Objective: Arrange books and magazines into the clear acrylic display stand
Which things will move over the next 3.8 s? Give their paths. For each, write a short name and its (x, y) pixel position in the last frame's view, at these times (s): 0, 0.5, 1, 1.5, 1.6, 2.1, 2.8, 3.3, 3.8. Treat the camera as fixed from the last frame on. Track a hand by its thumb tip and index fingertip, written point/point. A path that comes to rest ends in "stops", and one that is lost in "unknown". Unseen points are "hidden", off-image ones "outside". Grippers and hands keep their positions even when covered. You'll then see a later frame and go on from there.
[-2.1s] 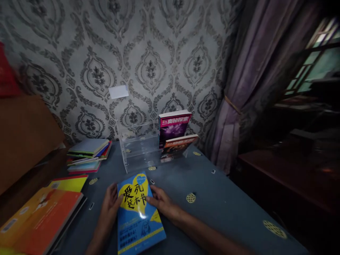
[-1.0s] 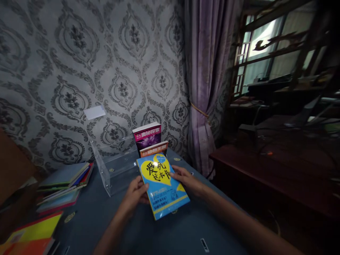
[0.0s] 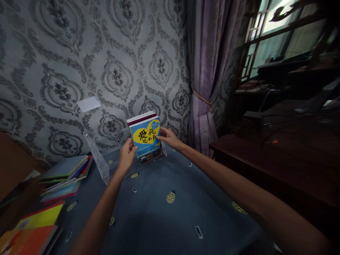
blue book with yellow heart: (147, 138) (150, 146) (147, 145) (146, 146) (145, 146) (140, 149) (135, 151) (137, 150) (138, 152)
left hand: (138, 145)/(137, 141) (141, 152)/(141, 152) (142, 153)/(139, 151) (142, 154)/(141, 152) (142, 154)/(141, 153) (140, 160)/(141, 155) (136, 171)/(140, 160) (140, 166)/(138, 151) (141, 167)/(138, 151)
right hand: (156, 138)/(153, 130) (161, 144)/(158, 135) (160, 142)/(158, 135) (161, 144)/(160, 139) (162, 146)/(160, 140) (159, 138)/(157, 131) (159, 142)/(159, 138) (160, 147)/(159, 139) (160, 151)/(161, 140)

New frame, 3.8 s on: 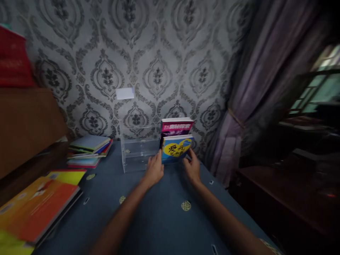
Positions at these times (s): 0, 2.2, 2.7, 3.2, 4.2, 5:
blue book with yellow heart: (176, 149) (168, 150) stops
orange illustrated book: (37, 207) (32, 206) (81, 208) (133, 214) (137, 216) (137, 216)
left hand: (162, 165)/(162, 149) (69, 188)/(67, 179) (108, 206)/(107, 189) (165, 250)/(157, 221) (119, 193)/(123, 184) (120, 192)/(123, 183)

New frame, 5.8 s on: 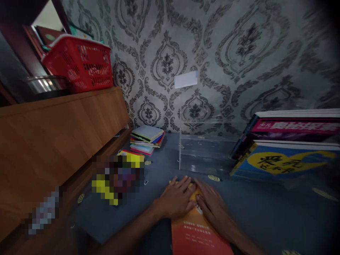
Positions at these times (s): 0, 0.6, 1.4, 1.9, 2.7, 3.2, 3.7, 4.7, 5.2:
orange illustrated book: (197, 223) (197, 223) (197, 223) (197, 223) (197, 223) (198, 226) (199, 217) (208, 220) (205, 222)
left hand: (197, 204)/(196, 185) (200, 204)/(196, 184) (203, 223)/(201, 196) outside/(214, 230) outside/(209, 247) outside outside/(214, 243) (188, 194)/(189, 189) (183, 196)/(183, 182)
right hand: (199, 195)/(192, 181) (199, 197)/(192, 183) (204, 222)/(199, 198) (209, 243)/(207, 213) outside/(209, 235) outside/(208, 236) (226, 247)/(208, 226) (219, 180)/(216, 183) (210, 184)/(212, 193)

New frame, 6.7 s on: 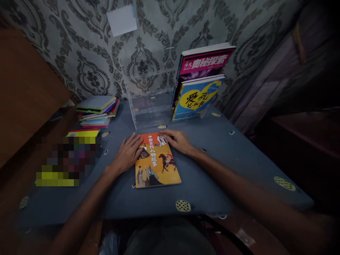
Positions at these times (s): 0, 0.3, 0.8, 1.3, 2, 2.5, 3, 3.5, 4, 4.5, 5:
left hand: (142, 149)/(144, 140) (168, 164)/(172, 152) (178, 198)/(188, 181) (141, 154)/(137, 142) (143, 144)/(143, 145) (142, 141)/(143, 142) (143, 144)/(145, 145) (143, 143)/(142, 140) (143, 144)/(143, 142) stops
right hand: (164, 136)/(157, 134) (164, 136)/(157, 133) (163, 137)/(157, 134) (159, 152)/(154, 144) (163, 148)/(162, 134) (168, 138)/(163, 135) (169, 138)/(161, 138) (181, 120)/(181, 119) (194, 98)/(192, 95) (191, 107)/(190, 110) (162, 141)/(160, 135)

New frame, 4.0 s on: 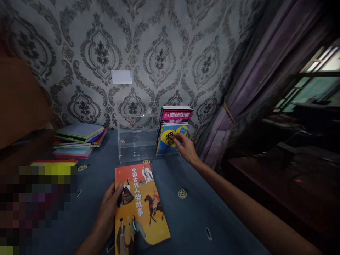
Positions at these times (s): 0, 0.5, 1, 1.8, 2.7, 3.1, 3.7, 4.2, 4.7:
orange illustrated book: (139, 206) (140, 206) (140, 203) (138, 200) (141, 206) (141, 203) (138, 198) stops
left hand: (127, 182)/(126, 179) (128, 182)/(127, 179) (125, 181)/(125, 180) (111, 176)/(124, 174) (123, 179)/(129, 176) (126, 181)/(128, 177) (118, 178)/(119, 172) (116, 183)/(119, 172) (82, 193)/(83, 178)
right hand: (173, 140)/(172, 137) (172, 147)/(170, 149) (147, 180)/(145, 172) (150, 177)/(147, 171) (152, 178)/(145, 174) (152, 177)/(145, 173) (146, 176)/(144, 172) (146, 178)/(145, 170) (144, 176)/(143, 169)

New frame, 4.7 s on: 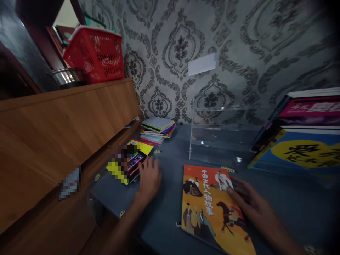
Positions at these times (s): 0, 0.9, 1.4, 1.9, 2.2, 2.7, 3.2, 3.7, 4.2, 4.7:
orange illustrated book: (214, 207) (213, 206) (214, 206) (213, 206) (213, 207) (210, 206) (212, 211) (218, 204) (218, 205) (220, 192)
black book with colorful lettering: (132, 162) (134, 155) (137, 157) (139, 149) (137, 156) (138, 164) (136, 161) stops
thin yellow book: (125, 166) (135, 160) (131, 161) (138, 146) (137, 156) (143, 148) stops
left hand: (159, 171)/(159, 161) (134, 160)/(132, 156) (138, 164)/(134, 162) (131, 155)/(128, 155) (135, 160)/(132, 160) (140, 172)/(137, 164) (192, 191)/(184, 173) (201, 175)/(203, 179) (197, 173)/(206, 178) (199, 160)/(207, 167)
right hand: (227, 186)/(224, 177) (229, 187)/(224, 176) (230, 187)/(224, 176) (231, 188)/(225, 177) (230, 188)/(224, 176) (230, 189)/(226, 178) (232, 191)/(228, 179) (253, 193)/(240, 178) (253, 193)/(237, 183) unknown

